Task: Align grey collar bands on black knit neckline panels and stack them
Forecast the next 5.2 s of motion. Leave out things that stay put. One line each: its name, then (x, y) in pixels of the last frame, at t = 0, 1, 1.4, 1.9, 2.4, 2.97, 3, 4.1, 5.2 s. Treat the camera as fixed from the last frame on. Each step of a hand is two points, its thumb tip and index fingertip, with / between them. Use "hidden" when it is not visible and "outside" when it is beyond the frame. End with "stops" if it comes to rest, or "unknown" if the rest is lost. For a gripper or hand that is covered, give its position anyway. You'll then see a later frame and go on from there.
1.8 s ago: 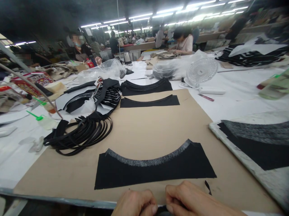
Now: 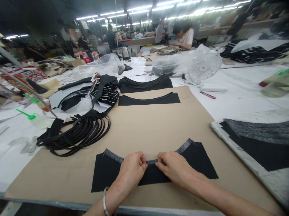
narrow black fabric band: (152, 166) (151, 166) (151, 165) (152, 166) (152, 166) (155, 167) (155, 167) (161, 164) (166, 167)
left hand: (143, 166)/(145, 166) (143, 165)/(142, 159) (143, 165)/(142, 160) (144, 165)/(142, 166) (143, 165)/(140, 162) (149, 176)/(158, 169) (148, 177)/(158, 169) (157, 175)/(171, 165) (165, 167)/(176, 157)
right hand: (160, 162)/(162, 168) (160, 162)/(161, 165) (159, 162)/(164, 164) (160, 162)/(163, 164) (159, 162)/(163, 164) (160, 163)/(163, 162) (161, 163)/(163, 162) (174, 157)/(178, 157) (189, 146)/(190, 146)

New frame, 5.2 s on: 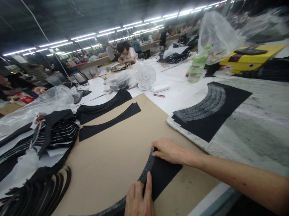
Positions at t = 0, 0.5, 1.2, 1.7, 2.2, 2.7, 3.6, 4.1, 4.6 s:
black neckline panel with grey curved edge: (154, 187) (154, 187) (154, 187) (133, 204) (143, 205) outside stops
narrow black fabric band: (141, 192) (143, 186) (142, 188) (121, 207) (131, 208) (129, 201) (131, 200) (133, 199) (139, 195)
left hand: (142, 191)/(148, 173) (142, 186)/(148, 173) (142, 189)/(148, 173) (148, 192)/(149, 173) outside/(120, 203) outside/(96, 214) (94, 214)/(96, 212) (94, 213)/(95, 206) (93, 214)/(93, 204)
right hand: (155, 154)/(156, 152) (157, 147)/(159, 149) (157, 146)/(156, 147) (162, 162)/(153, 158) (147, 198)/(136, 197) (141, 202)/(129, 206) (144, 204)/(128, 204) (147, 202)/(130, 203) (122, 215)/outside

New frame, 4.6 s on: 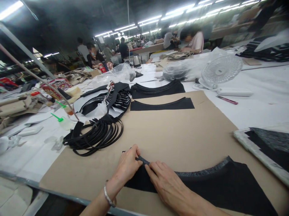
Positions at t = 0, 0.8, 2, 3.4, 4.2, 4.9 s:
black neckline panel with grey curved edge: (183, 188) (183, 188) (183, 190) (171, 187) (165, 188) (164, 186)
narrow black fabric band: (181, 178) (181, 177) (179, 174) (174, 174) (171, 174) (171, 174)
left hand: (138, 162)/(139, 157) (131, 155)/(132, 153) (128, 162)/(132, 157) (126, 166)/(134, 166) (118, 173)/(129, 167) (120, 173)/(128, 166)
right hand: (160, 180)/(145, 168) (156, 179)/(146, 166) (145, 169)/(142, 164) (142, 173)/(136, 171) (138, 172)/(129, 166) (132, 167)/(130, 165)

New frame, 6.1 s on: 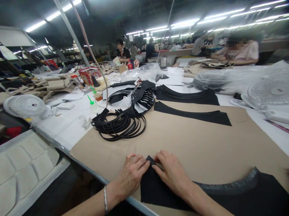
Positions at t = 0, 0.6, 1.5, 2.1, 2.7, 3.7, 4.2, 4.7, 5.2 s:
black neckline panel with grey curved edge: (209, 201) (206, 203) (205, 202) (211, 203) (214, 202) (210, 203) (213, 203) (216, 201) (209, 205)
narrow black fabric band: (206, 191) (204, 190) (203, 189) (207, 190) (215, 194) (215, 193) (218, 193) (224, 193) (191, 190)
left hand: (144, 170)/(152, 165) (146, 156)/(152, 160) (140, 157)/(147, 156) (140, 160)/(152, 160) (147, 164)/(159, 163) (164, 182)/(173, 178) (163, 185)/(177, 178) (156, 186)/(171, 179) (174, 185)/(186, 186)
right hand: (156, 165)/(156, 166) (155, 164)/(151, 162) (158, 172)/(151, 163) (160, 175)/(151, 162) (176, 180)/(170, 168) (181, 183)/(178, 188) (186, 187)/(183, 191) (189, 192)/(183, 186) (191, 193)/(189, 187)

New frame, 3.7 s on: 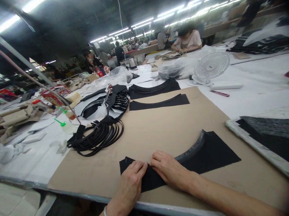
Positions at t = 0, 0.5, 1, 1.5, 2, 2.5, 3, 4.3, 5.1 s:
black neckline panel with grey curved edge: (176, 171) (178, 170) (179, 168) (176, 173) (175, 175) (174, 177) (173, 178) (170, 184) (168, 183)
narrow black fabric band: (178, 162) (181, 161) (183, 159) (162, 167) (164, 166) (167, 169) (166, 170) (168, 174) (165, 174)
left hand: (141, 171)/(149, 164) (140, 174)/(151, 163) (135, 178)/(146, 166) (150, 170)/(159, 167) (152, 169)/(164, 168) (156, 176)/(165, 166) (155, 186)/(160, 170) (154, 191)/(166, 176) (153, 184)/(155, 168)
right hand: (154, 166)/(153, 171) (158, 167)/(157, 171) (160, 171)/(155, 167) (163, 170)/(161, 166) (169, 167)/(166, 168) (172, 168)/(171, 172) (174, 173)/(172, 172) (178, 175)/(177, 179) (180, 178)/(176, 179)

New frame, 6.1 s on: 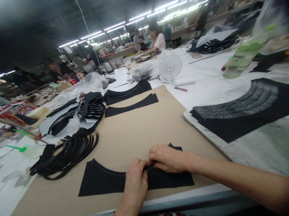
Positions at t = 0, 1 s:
narrow black fabric band: (147, 168) (130, 175)
left hand: (142, 172)/(150, 168) (150, 176)/(154, 166)
right hand: (156, 165)/(154, 167) (163, 163)/(166, 162)

